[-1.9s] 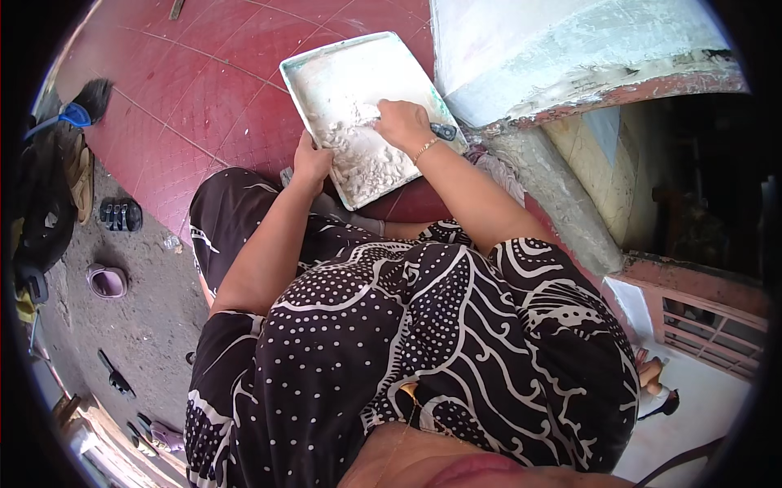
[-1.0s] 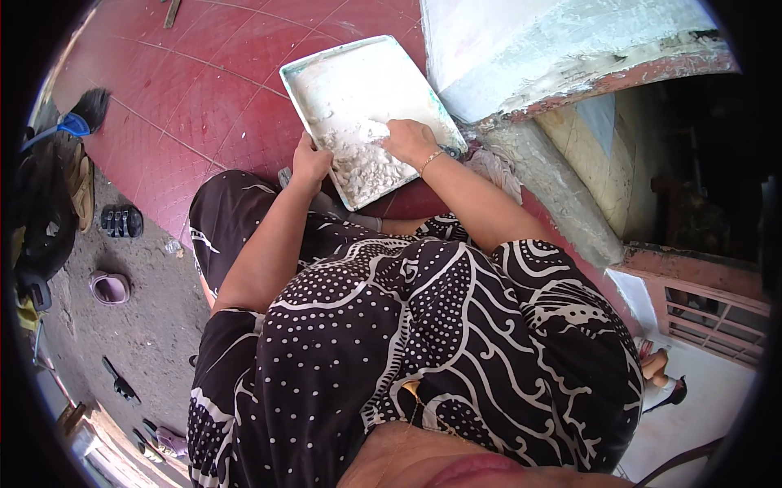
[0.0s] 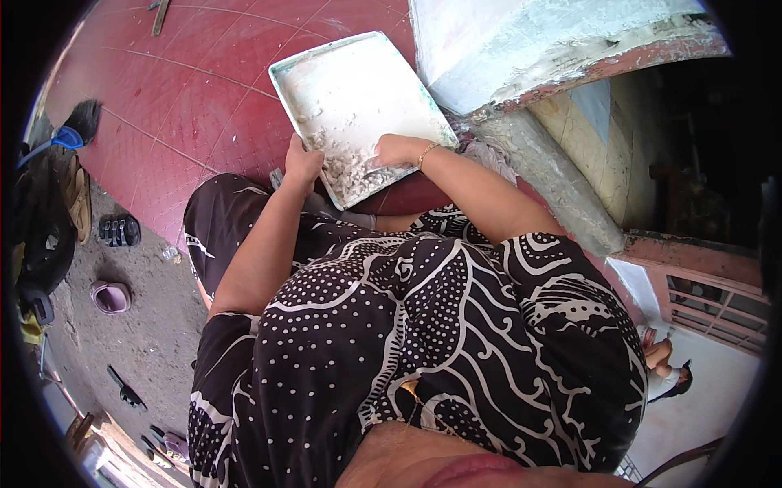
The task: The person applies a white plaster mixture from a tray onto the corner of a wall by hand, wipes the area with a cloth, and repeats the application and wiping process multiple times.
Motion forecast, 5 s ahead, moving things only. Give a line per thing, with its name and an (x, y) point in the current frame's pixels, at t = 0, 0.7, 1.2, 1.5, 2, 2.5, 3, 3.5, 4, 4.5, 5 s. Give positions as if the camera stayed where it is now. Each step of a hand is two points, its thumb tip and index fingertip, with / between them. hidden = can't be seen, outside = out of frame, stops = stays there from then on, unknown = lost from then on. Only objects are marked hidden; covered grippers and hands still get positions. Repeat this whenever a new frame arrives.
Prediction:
putty knife with dark blue handle: (401, 157) (390, 163) (382, 155) (380, 150) (381, 156) (385, 154) (400, 154) (415, 155) (429, 156) stops
left hand: (318, 155)/(315, 134) (317, 154)/(315, 137) (315, 144)/(318, 133) (324, 145)/(318, 134) (323, 146)/(315, 135) (312, 138)/(314, 135) (313, 138)/(315, 138) (307, 137)/(316, 138) stops
right hand: (372, 168)/(383, 161) (352, 168)/(361, 162) (348, 152)/(353, 147) (347, 152)/(352, 144) (348, 163)/(354, 147) (367, 148)/(375, 133) (348, 143)/(349, 144) (320, 146)/(319, 139) (334, 167)/(338, 163) (339, 151)/(340, 152) (349, 132)/(355, 126)

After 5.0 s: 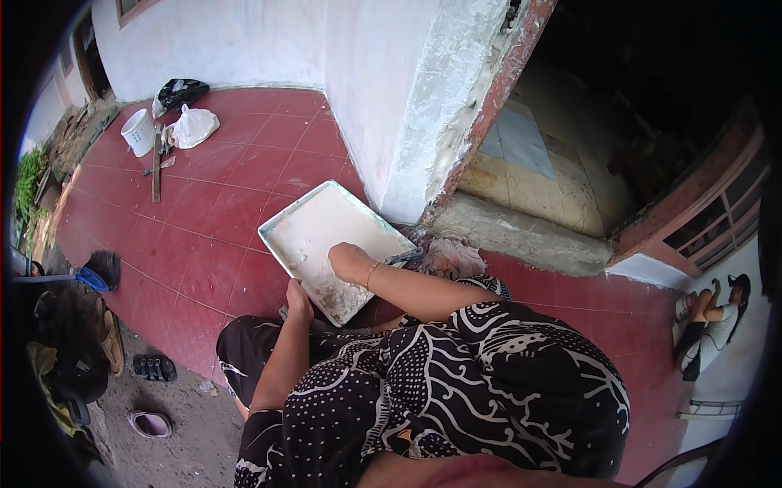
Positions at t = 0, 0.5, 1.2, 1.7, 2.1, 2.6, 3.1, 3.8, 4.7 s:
right hand: (334, 269)/(337, 263) (345, 253)/(349, 252) (343, 258)/(345, 258) (362, 185)/(360, 180) (509, 36)/(513, 31) (494, 40)/(494, 38) (510, 36)/(511, 36) (507, 77)/(508, 67) (494, 75)/(494, 68)

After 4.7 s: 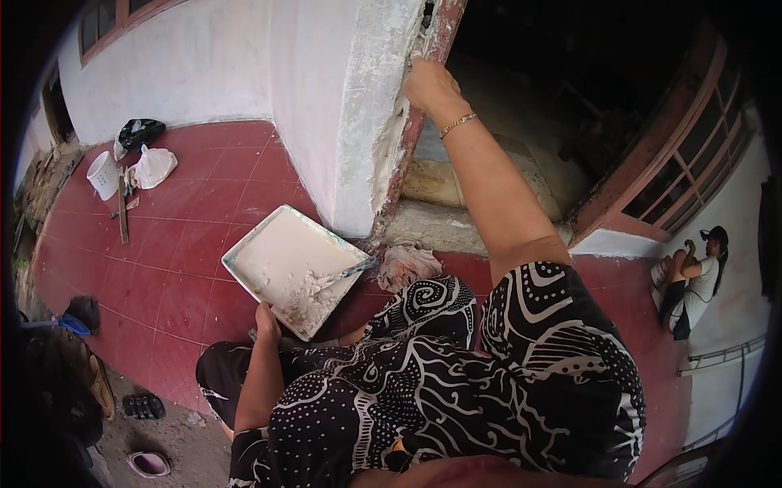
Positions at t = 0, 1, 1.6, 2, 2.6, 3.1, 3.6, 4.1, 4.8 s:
right hand: (418, 80)/(419, 75) (405, 86)/(409, 80) (403, 118)/(406, 116) (403, 140)/(403, 137) (410, 90)/(412, 78) (404, 113)/(407, 108) (385, 171)/(389, 167) (312, 275)/(319, 271) (259, 271)/(266, 248)

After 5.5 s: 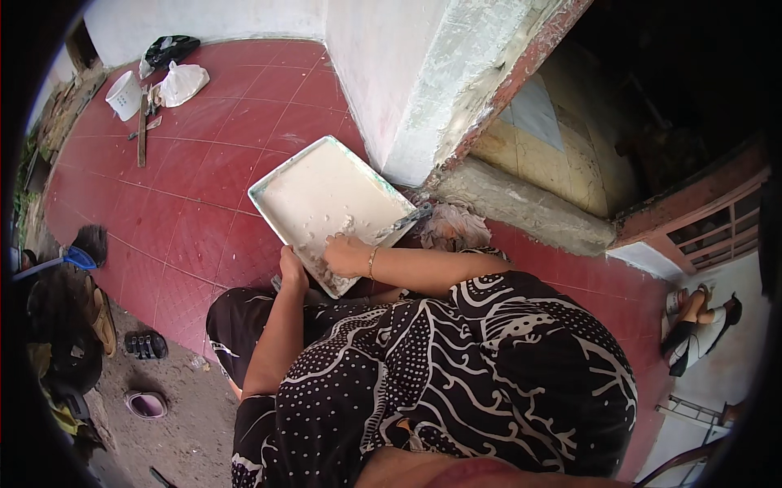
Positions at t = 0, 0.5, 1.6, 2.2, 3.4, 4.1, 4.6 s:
right hand: (336, 265)/(335, 259) (331, 273)/(332, 266) (338, 243)/(339, 241) (333, 234)/(330, 231) (495, 37)/(495, 22) outside outside

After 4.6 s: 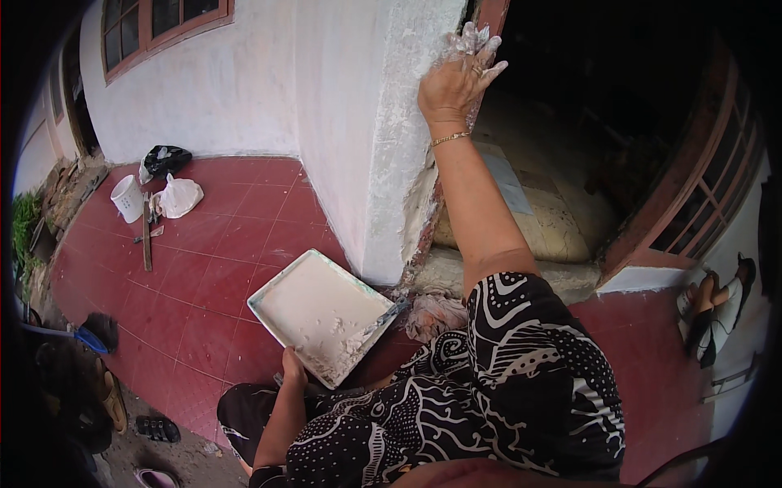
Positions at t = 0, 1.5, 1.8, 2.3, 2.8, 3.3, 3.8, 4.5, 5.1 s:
white square plaster tray: (321, 317) (321, 318) (322, 319) (320, 320) (299, 327) (301, 325) stops
left hand: (294, 343)/(303, 341) (294, 347)/(303, 343) (294, 347)/(301, 344) (288, 352)/(285, 348) (282, 361)/(277, 364) (283, 358)/(279, 362) (286, 356)/(282, 360) stops
right hand: (436, 56)/(453, 36) (423, 162)/(443, 151) (420, 193)/(429, 188) (411, 299)/(413, 290) (390, 308)/(397, 291) (401, 315)/(403, 316) (424, 210)/(424, 205) (480, 64)/(479, 59) (445, 112)/(467, 106)

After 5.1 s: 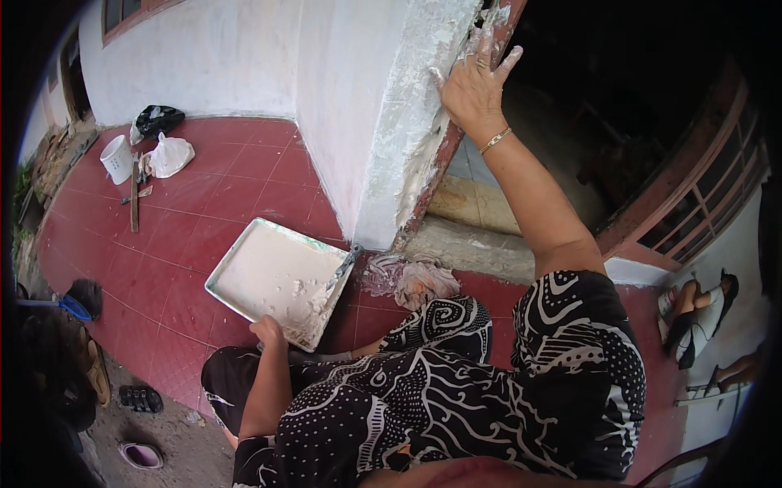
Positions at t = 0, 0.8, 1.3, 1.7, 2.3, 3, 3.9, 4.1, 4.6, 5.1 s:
white square plaster tray: (279, 283) (279, 282) (279, 283) (279, 284) (279, 284) (280, 283) (309, 285) stops
left hand: (266, 317)/(263, 321) (267, 316)/(262, 320) (266, 318)/(261, 321) (267, 318)/(262, 322) (266, 316)/(263, 320) (265, 313)/(231, 314) (266, 280)/(228, 268) (333, 178)/(300, 133) (521, 52)/(524, 1) (467, 129)/(475, 88)
right hand: (440, 78)/(464, 74) (434, 125)/(446, 122) (423, 159)/(436, 152) (387, 240)/(385, 225) (401, 151)/(421, 113) (367, 260)/(363, 267) (381, 255)/(374, 266) (378, 255)/(371, 266) (375, 252)/(365, 267) (372, 257)/(364, 273)

